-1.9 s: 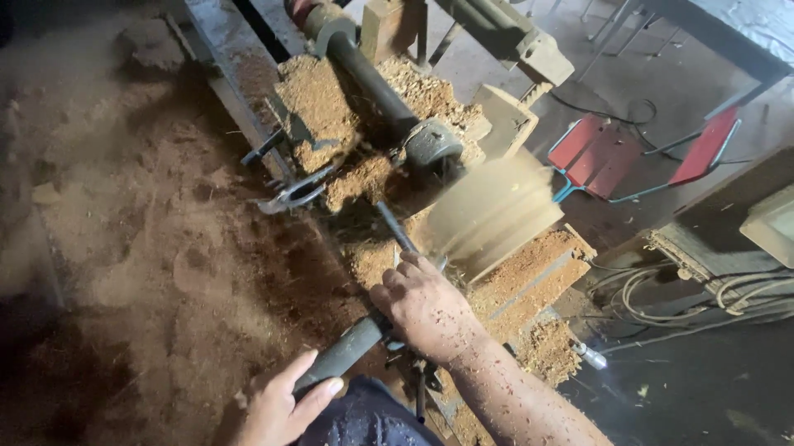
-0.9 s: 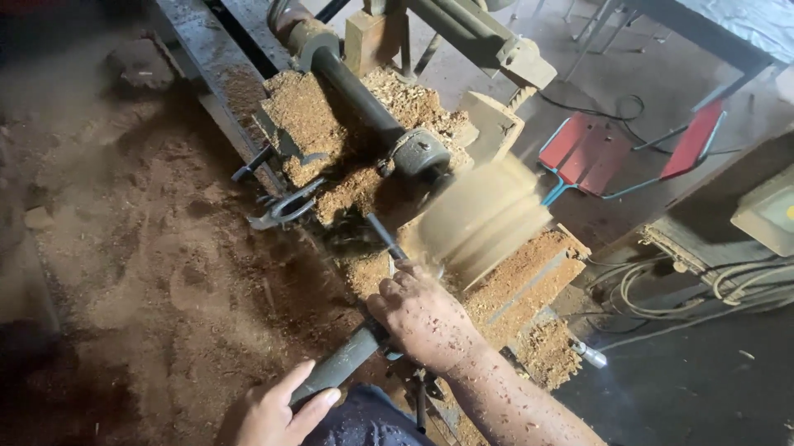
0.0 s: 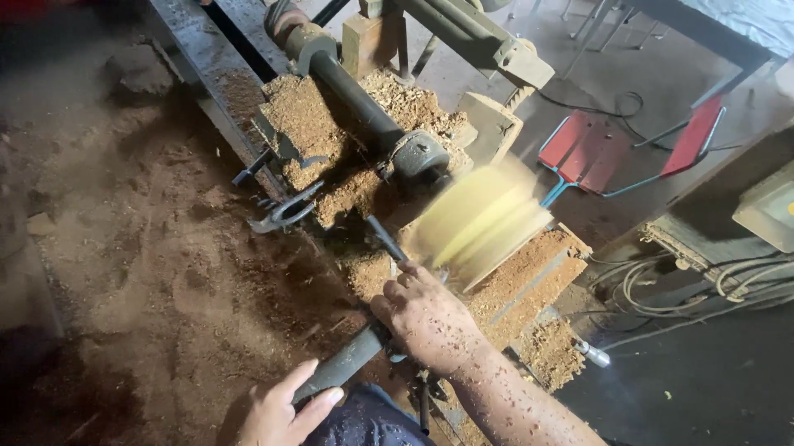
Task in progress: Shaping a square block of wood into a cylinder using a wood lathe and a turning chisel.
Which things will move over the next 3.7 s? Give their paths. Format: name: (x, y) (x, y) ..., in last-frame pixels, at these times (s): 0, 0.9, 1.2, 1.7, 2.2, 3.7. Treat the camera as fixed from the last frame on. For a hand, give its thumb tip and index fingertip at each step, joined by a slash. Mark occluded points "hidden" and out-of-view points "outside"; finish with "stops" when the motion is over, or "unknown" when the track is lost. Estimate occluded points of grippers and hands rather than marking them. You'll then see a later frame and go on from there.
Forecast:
turning chisel with dark handle: (351, 356) (351, 355) (349, 355) (353, 357) (331, 364) (342, 352)
left hand: (334, 396)/(316, 363) (332, 387)/(317, 358) (331, 389)/(316, 358) (329, 391)/(317, 356) (318, 409)/(304, 382) (323, 399)/(302, 366)
right hand: (413, 333)/(397, 324) (411, 318)/(401, 324) (398, 305)/(402, 313) (415, 332)/(415, 348) (385, 272)/(378, 271) (394, 324)/(401, 334)

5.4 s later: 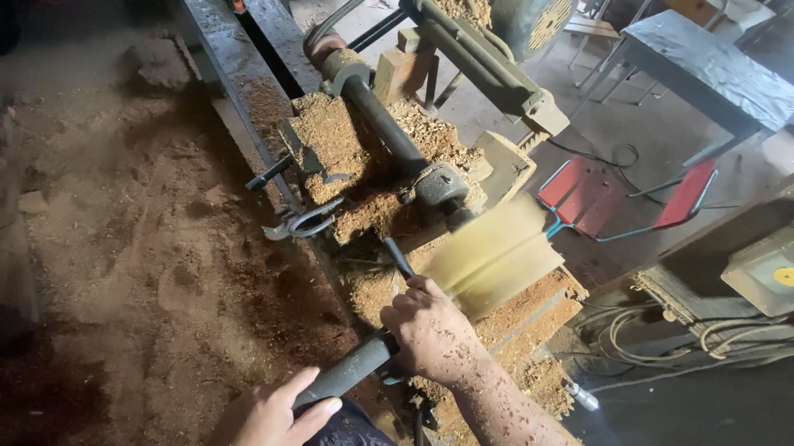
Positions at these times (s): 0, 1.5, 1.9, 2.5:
turning chisel with dark handle: (361, 362) (363, 366) (350, 377) (350, 376)
right hand: (439, 284)/(438, 286) (404, 312)/(407, 320) (378, 336)/(379, 342) (379, 325)/(373, 335)

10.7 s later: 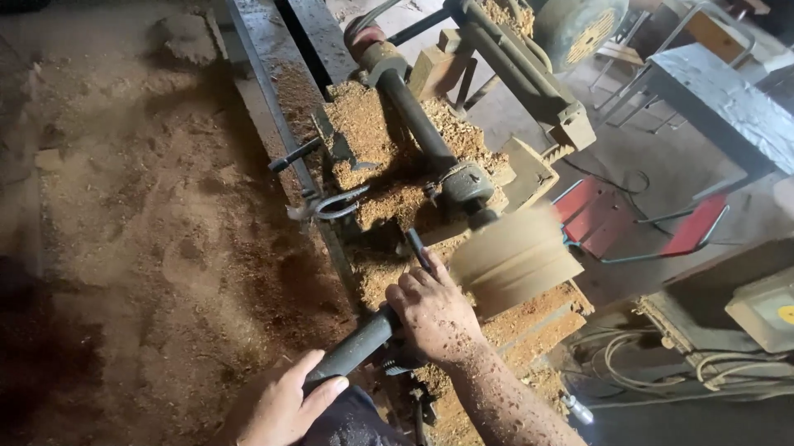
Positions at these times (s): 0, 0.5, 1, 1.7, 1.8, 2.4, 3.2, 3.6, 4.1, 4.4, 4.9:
turning chisel with dark handle: (361, 343) (362, 339) (364, 334) stops
left hand: (340, 376)/(320, 349) (341, 372)/(321, 344) (343, 368)/(325, 342) (342, 364)/(326, 338) (342, 364)/(325, 337) (340, 363)/(325, 335) (342, 362)/(327, 333) (341, 359)/(327, 328) (345, 355)/(328, 327) (345, 356)/(329, 327) (344, 361)/(329, 333)
right hand: (406, 293)/(396, 274) (431, 273)/(416, 240) (448, 280)/(427, 251) (464, 283)/(428, 244) (441, 267)/(432, 265) (440, 265)/(421, 250) (441, 273)/(430, 249) (409, 290)/(405, 290) (412, 306)/(402, 295) (411, 303)/(403, 292) (408, 303)/(399, 284)

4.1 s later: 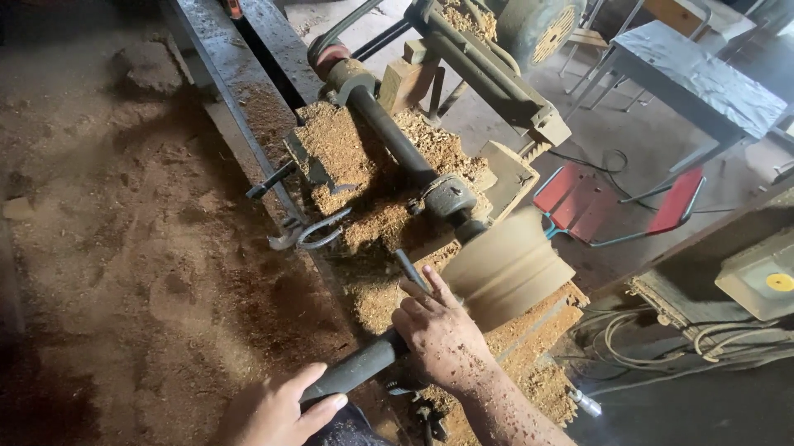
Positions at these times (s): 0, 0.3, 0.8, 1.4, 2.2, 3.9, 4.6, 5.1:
left hand: (341, 395)/(322, 364) (342, 396)/(323, 365) (341, 400)/(324, 370) (343, 399)/(323, 368) (344, 400)/(326, 364) (343, 412)/(318, 383) (341, 409)/(322, 378) (341, 402)/(322, 371)
right hand: (405, 334)/(394, 323) (404, 331)/(394, 320) (401, 331)/(389, 312) (401, 329)/(397, 315) (411, 327)/(406, 323) (403, 326)/(375, 300) (407, 336)/(383, 309) (406, 323)/(386, 300)

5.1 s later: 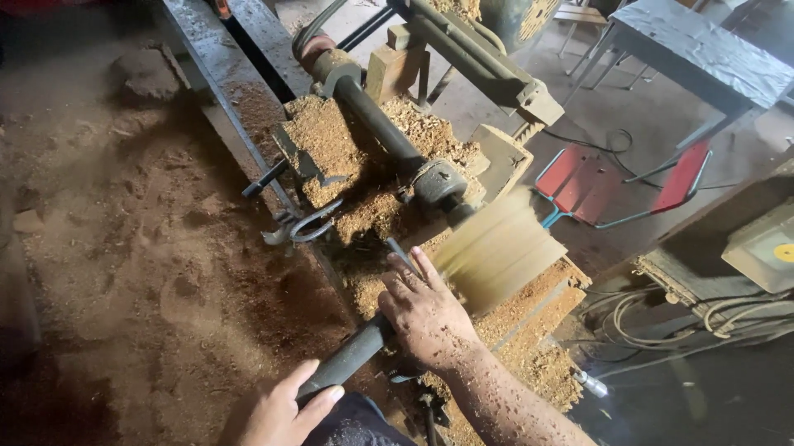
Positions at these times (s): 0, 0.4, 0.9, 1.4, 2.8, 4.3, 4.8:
right hand: (397, 308)/(376, 286) (399, 318)/(378, 296) (393, 314)/(378, 294) (404, 326)/(380, 300) (397, 316)/(380, 295) (412, 284)/(400, 248) (413, 278)/(395, 247)

